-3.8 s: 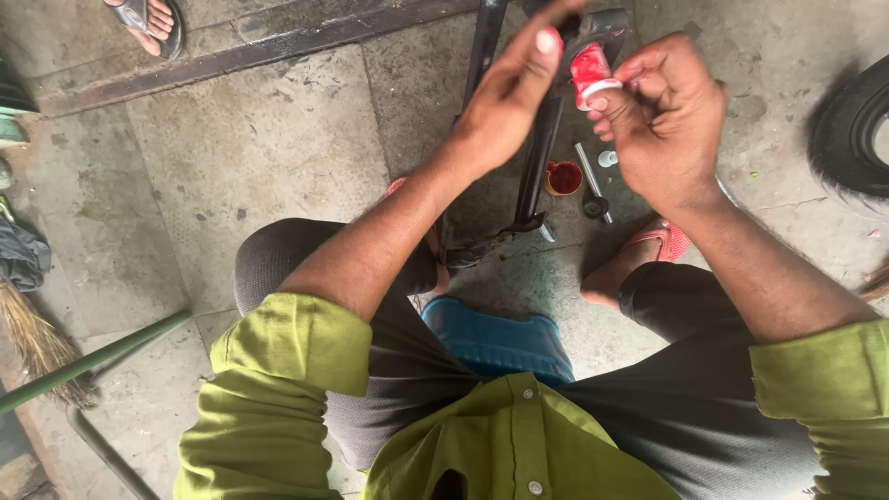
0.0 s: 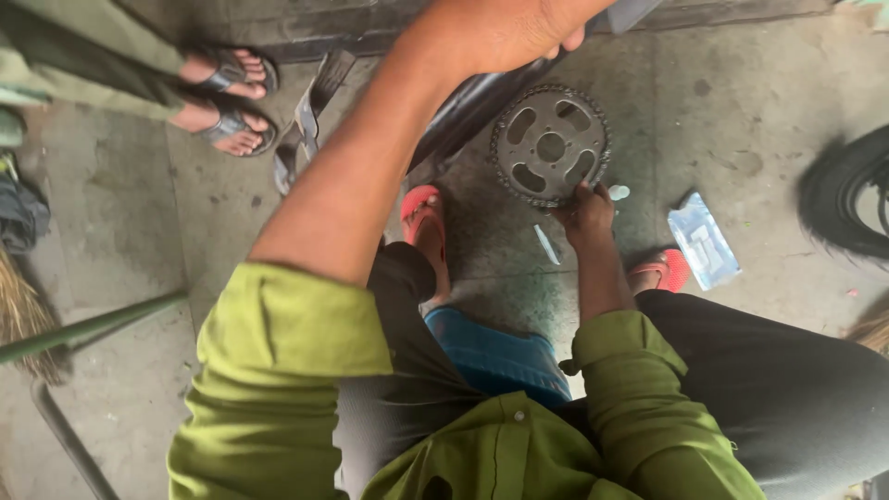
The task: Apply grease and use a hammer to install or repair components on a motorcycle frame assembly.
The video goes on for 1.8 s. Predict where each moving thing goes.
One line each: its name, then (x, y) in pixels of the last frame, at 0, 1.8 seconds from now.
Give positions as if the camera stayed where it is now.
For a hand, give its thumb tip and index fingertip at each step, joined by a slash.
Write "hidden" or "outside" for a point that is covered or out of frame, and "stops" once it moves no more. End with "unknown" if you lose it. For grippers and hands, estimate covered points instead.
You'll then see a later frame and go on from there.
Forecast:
metal sprocket with chain: (550, 146) (567, 156)
left hand: outside/(587, 35) (600, 98)/(575, 122)
right hand: (584, 179)/(585, 168) (474, 99)/(450, 97)

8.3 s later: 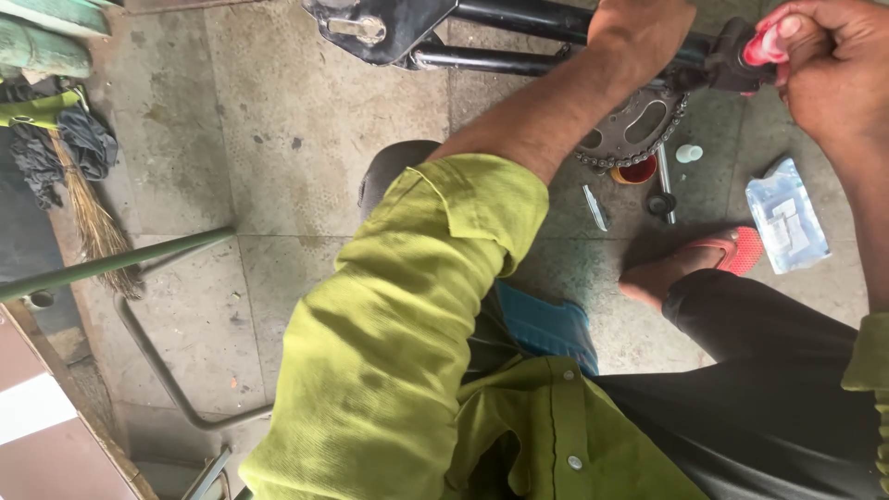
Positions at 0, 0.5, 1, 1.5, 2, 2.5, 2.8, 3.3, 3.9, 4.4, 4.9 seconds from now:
black motorcycle swingarm: (535, 31) outside (513, 23) (512, 20) (511, 18) (509, 22) (507, 19) (510, 21) (511, 24) (508, 22) (491, 17)
white bushing with red grease: (765, 44) (741, 37) (748, 40) (741, 38) (755, 34) (763, 32) (756, 32) (761, 31) (759, 36) (754, 35) (745, 21)
left hand: (656, 34)/(662, 28) (629, 62)/(605, 15) (740, 79)/(734, 13) (741, 66)/(726, 30) (749, 69)/(745, 26) (750, 65)/(781, 2) (745, 67)/(775, 5) (746, 64)/(771, 6) (747, 68)/(770, 10) (741, 70)/(765, 14) (734, 57)/outside
right hand: (789, 23)/(767, 41) (770, 48)/(774, 44) (771, 20)/(761, 52) (767, 18)/(754, 40) (774, 13)/(757, 33) (803, 149)/(789, 62) (794, 133)/(804, 19) (704, 166)/(765, 49) (730, 154)/(743, 66) (706, 184)/(718, 115) (758, 139)/(769, 55)

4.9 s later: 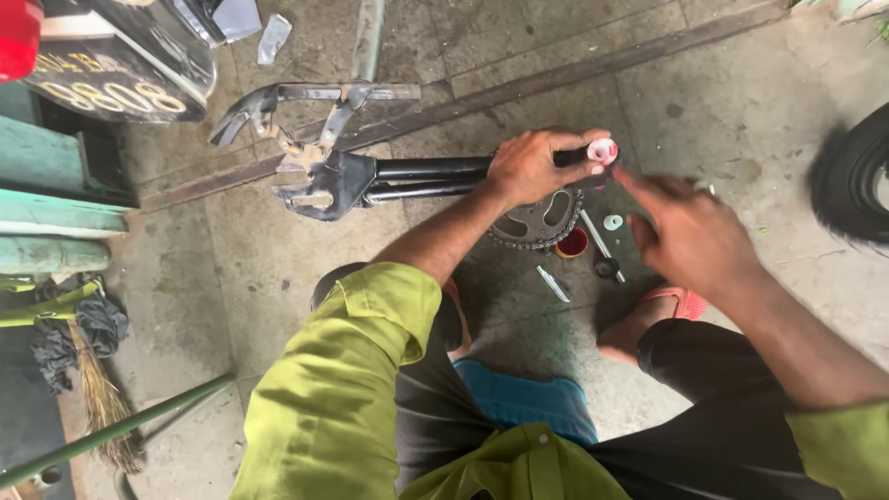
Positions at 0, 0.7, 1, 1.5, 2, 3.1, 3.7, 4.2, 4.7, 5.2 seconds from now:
black motorcycle swingarm: (424, 175) (422, 179) (420, 181) (429, 176) (427, 179) (434, 176) (514, 164) (432, 176) stops
white bushing with red grease: (601, 151) (599, 158) (601, 162) (607, 161) (610, 166) (619, 157) (636, 154) (611, 158) (607, 156) (600, 161)
silver metal hammer: hidden hidden hidden hidden hidden (174, 218) (409, 148) (579, 187) (670, 209) (654, 203)
left hand: (602, 176)/(605, 137) (601, 185)/(608, 133) (601, 187)/(604, 152) (607, 183)/(609, 149) (604, 185)/(608, 152) (621, 179)/(631, 139) (540, 146)/(551, 135) (609, 180)/(618, 142) (608, 180)/(611, 146) (604, 182)/(610, 145)
right hand: (635, 230)/(618, 174) (628, 224)/(601, 161) (633, 222)/(600, 162) (674, 181)/(646, 118) (620, 136)/(602, 128) (176, 326)/(179, 135) (480, 149)/(441, 121) unknown

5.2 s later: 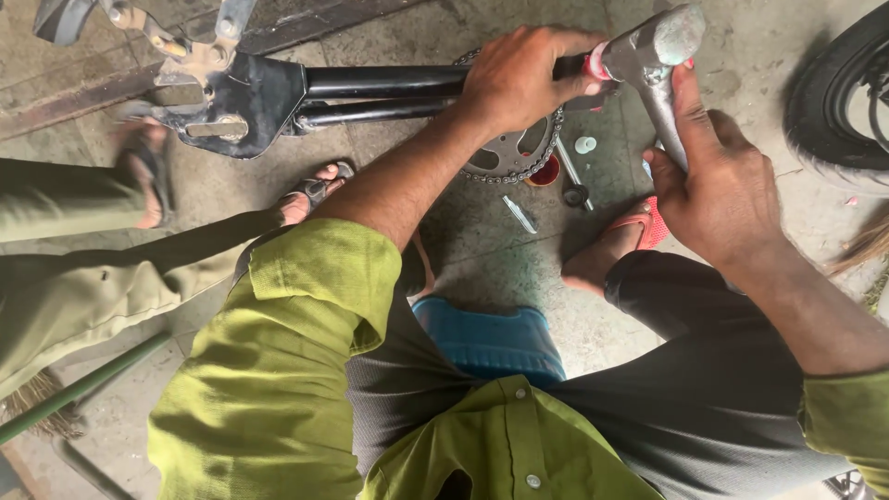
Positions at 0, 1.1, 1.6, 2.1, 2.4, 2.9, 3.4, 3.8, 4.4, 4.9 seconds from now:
left hand: (601, 92)/(610, 41) (601, 90)/(601, 47) (599, 91)/(603, 47) (596, 88)/(603, 45) (606, 100)/(614, 32) (608, 100)/(605, 48) (603, 97)/(602, 46) (602, 106)/(607, 42) (601, 93)/(600, 63) (604, 102)/(589, 52)
right hand: (650, 161)/(689, 65) (648, 156)/(678, 67) (648, 156)/(674, 69) (649, 159)/(675, 72) (647, 162)/(667, 76) (653, 156)/(686, 76) (648, 158)/(675, 75) (644, 160)/(666, 73) (650, 155)/(682, 65) (643, 162)/(672, 74)

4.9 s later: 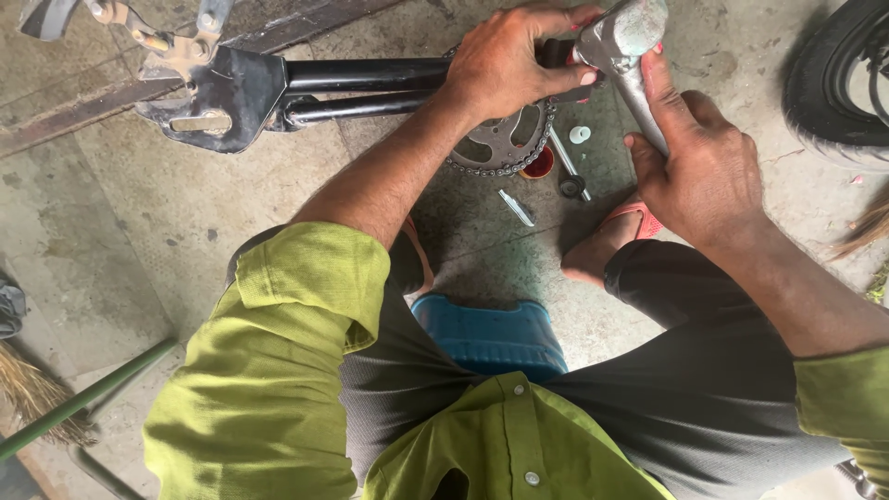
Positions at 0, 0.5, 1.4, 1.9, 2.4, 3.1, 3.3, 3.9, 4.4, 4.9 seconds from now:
left hand: (589, 84)/(572, 33) (590, 83)/(580, 38) (589, 90)/(582, 33) (590, 89)/(585, 39) (584, 82)/(585, 38) (584, 76)/(587, 28) (582, 75)/(582, 31) (573, 75)/(579, 28) (571, 77)/(578, 32) (567, 79)/(577, 36)

